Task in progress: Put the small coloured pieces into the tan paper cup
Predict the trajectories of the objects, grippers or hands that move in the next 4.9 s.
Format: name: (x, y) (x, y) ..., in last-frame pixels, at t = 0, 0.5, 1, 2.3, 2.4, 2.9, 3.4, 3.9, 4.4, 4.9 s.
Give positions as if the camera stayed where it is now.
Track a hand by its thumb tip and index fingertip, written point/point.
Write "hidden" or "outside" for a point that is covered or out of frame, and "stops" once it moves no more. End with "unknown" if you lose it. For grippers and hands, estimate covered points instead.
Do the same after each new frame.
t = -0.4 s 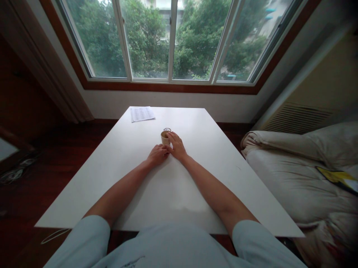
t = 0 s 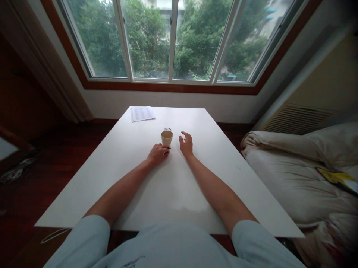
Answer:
left hand: (167, 154)/(169, 155) (164, 145)/(167, 145) (161, 142)/(163, 143) (161, 142)/(160, 140) (161, 141)/(161, 140) (163, 144)/(165, 140) (164, 143)/(164, 134) (161, 140)/(162, 134) (158, 143)/(160, 143) (161, 149)/(164, 148)
right hand: (181, 137)/(182, 132) (182, 137)/(182, 134) (181, 137)/(181, 135) (181, 137)/(181, 135) (181, 138)/(180, 135) (180, 138)/(180, 136) (179, 138)/(179, 136) (179, 139)/(177, 139) (171, 149)/(171, 148) (172, 147)/(172, 148)

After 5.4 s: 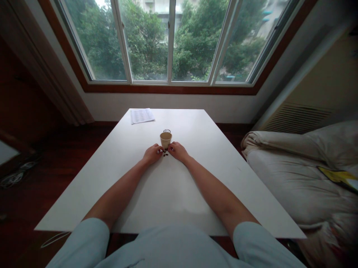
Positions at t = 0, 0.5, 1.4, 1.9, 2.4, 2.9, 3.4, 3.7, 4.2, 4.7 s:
small dark red piece: (168, 150) (168, 150) (168, 150) (168, 150) (171, 145) (172, 134) (167, 137) hidden hidden hidden
right hand: (170, 150)/(169, 150) (169, 151)/(169, 151) (169, 150)/(168, 151) (170, 150)/(168, 151) (173, 145)/(171, 145) (172, 133)/(172, 133) (168, 138)/(167, 138) (169, 138)/(167, 137) (179, 139)/(178, 139) (172, 143)/(171, 144)

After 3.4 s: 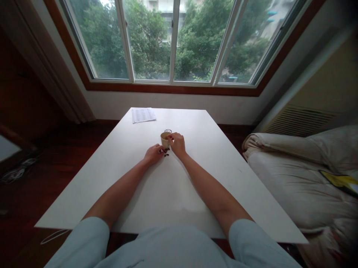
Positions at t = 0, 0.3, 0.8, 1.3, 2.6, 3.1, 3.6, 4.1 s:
small dark red piece: hidden hidden hidden hidden (163, 151) (167, 148) (164, 141) hidden
left hand: (164, 153)/(165, 152) (164, 153)/(165, 152) (167, 156)/(167, 152) (165, 155)/(167, 153) (165, 150)/(167, 150) (166, 148)/(166, 149) (163, 142)/(164, 140) (164, 138)/(167, 134)
right hand: (170, 138)/(168, 138) (170, 138)/(168, 137) (180, 139)/(179, 139) (174, 143)/(172, 144) stops

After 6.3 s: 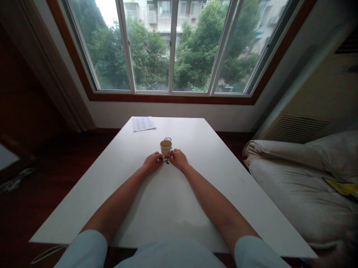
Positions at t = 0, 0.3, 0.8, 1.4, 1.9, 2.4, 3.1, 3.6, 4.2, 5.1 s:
small dark red piece: (163, 159) (163, 158) (163, 157) (163, 156) (161, 152) (163, 149) hidden hidden hidden hidden
small red piece: hidden (170, 156) (172, 154) (174, 152) (174, 152) (174, 151) (174, 151) (176, 149) (176, 146) hidden
left hand: (162, 161)/(163, 161) (162, 161)/(163, 161) (163, 157)/(163, 156) (162, 156)/(164, 156) (161, 153)/(163, 151) (162, 154)/(165, 148) (164, 156)/(167, 146) (161, 153)/(163, 146) (160, 157)/(163, 157) (166, 163)/(169, 162)
right hand: (171, 158)/(171, 157) (172, 156)/(172, 157) (173, 153)/(174, 154) (175, 151)/(175, 152) (176, 151)/(176, 151) (175, 151)/(176, 151) (175, 151)/(175, 150) (178, 150)/(176, 149) (179, 148)/(176, 146) (169, 151)/(166, 146)

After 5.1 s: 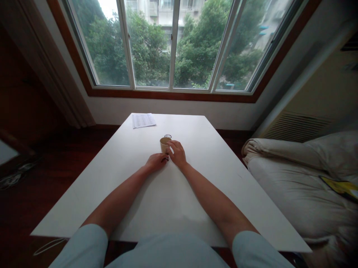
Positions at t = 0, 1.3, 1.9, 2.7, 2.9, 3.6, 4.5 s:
left hand: (166, 161)/(170, 159) (163, 156)/(163, 157) (161, 156)/(161, 156) (160, 157)/(161, 157) (160, 156)/(160, 156) (158, 152)/(159, 152) (160, 145)/(161, 141)
right hand: (169, 148)/(167, 143) (172, 152)/(172, 153) stops

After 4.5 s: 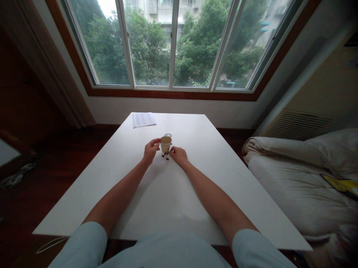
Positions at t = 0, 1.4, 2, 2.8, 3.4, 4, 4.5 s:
small red piece: hidden (169, 153) (169, 152) (173, 148) (177, 145) (171, 141) hidden
left hand: (159, 144)/(161, 140) (160, 153)/(162, 152) (161, 154)/(163, 154) (161, 154)/(163, 154) (161, 154)/(163, 154) (161, 155)/(163, 154) (162, 158)/(164, 157)
right hand: (172, 151)/(172, 153) (170, 152)/(171, 153) (170, 152)/(171, 152) (176, 148)/(176, 149) (178, 143)/(177, 143) (172, 146)/(169, 139) (177, 144)/(175, 139)

